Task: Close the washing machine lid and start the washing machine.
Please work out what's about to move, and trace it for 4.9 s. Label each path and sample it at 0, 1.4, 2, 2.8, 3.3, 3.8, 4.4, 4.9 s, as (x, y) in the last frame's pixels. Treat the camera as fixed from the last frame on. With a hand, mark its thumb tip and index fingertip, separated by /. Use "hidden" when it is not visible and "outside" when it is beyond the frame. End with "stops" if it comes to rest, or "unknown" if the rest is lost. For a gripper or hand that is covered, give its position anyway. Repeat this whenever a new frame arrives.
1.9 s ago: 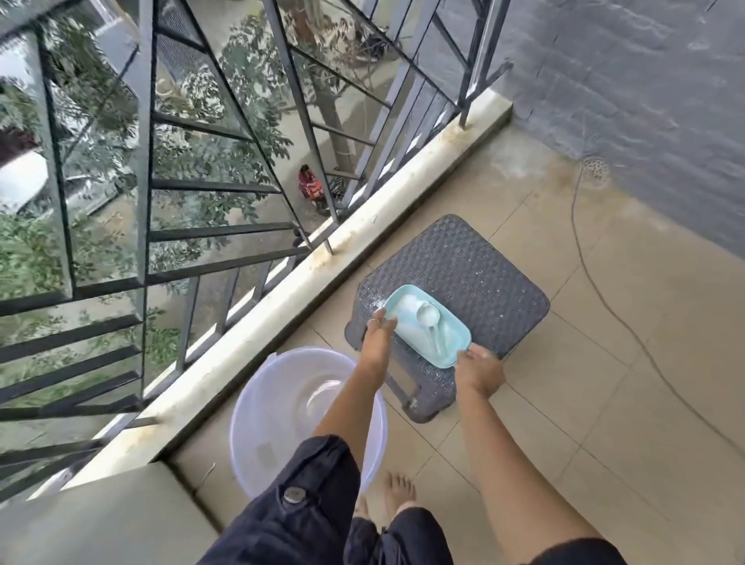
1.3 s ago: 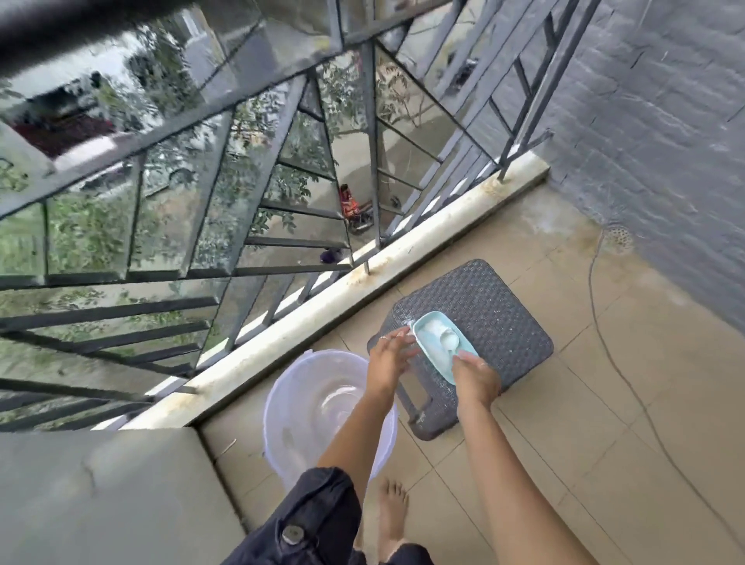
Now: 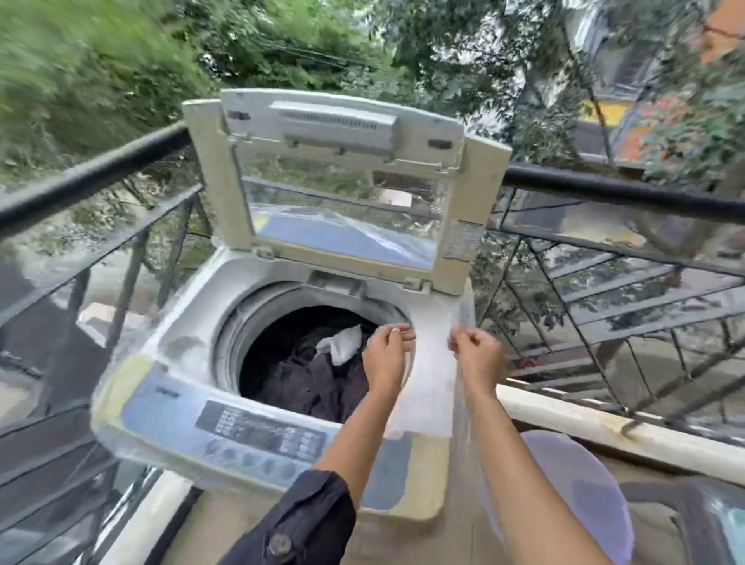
grey detergent drawer: (336, 283) (327, 282) (329, 270) hidden hidden hidden hidden hidden
folding washing machine lid with window: (343, 196) (343, 196) (343, 196) (343, 196) (346, 196) (349, 197) (341, 207) (317, 253)
left hand: (395, 335)/(413, 331) (304, 281)/(315, 290) (307, 260)/(318, 274) (282, 123)/(281, 166) unknown
right hand: (453, 328)/(446, 341) (360, 295)/(365, 306) (365, 267)/(366, 285) (380, 128)/(393, 179) unknown

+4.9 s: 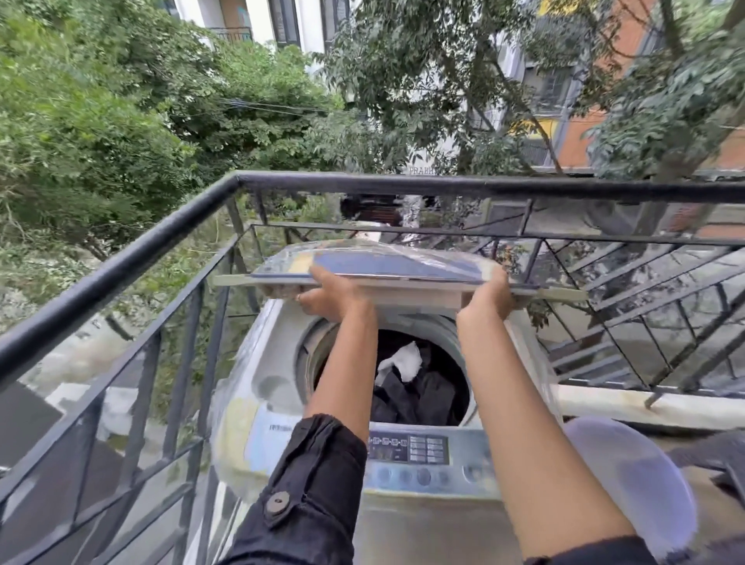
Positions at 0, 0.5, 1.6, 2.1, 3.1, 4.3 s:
folding washing machine lid with window: (396, 275) (390, 328) (390, 337) stops
left hand: (314, 270)/(311, 291) (304, 382)/(292, 398) (313, 401)/(280, 395) (316, 405)/(299, 389) (314, 413)/(316, 398) (308, 417)/(314, 404)
right hand: (491, 272)/(484, 284) (484, 389)/(482, 401) (501, 408)/(486, 426) (488, 408)/(475, 423) (489, 499)/(492, 454) (500, 476)/(501, 459)

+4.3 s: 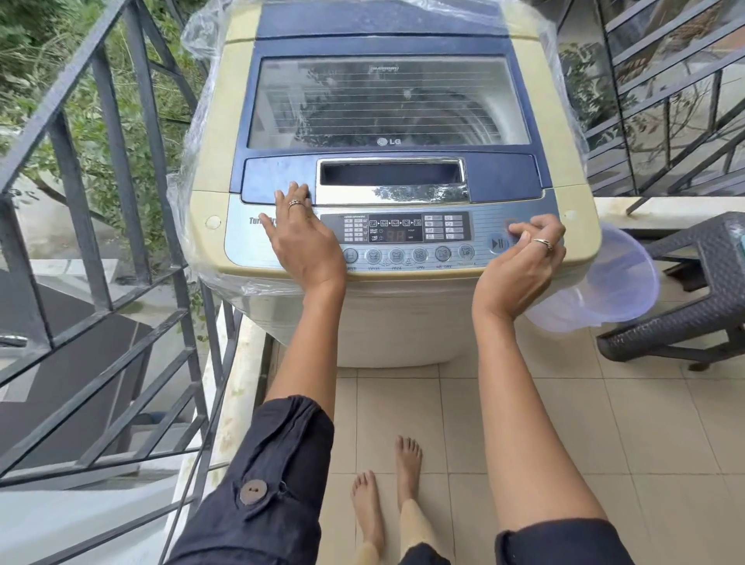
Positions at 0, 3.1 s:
right hand: (531, 241)/(533, 225) (540, 240)/(552, 218)

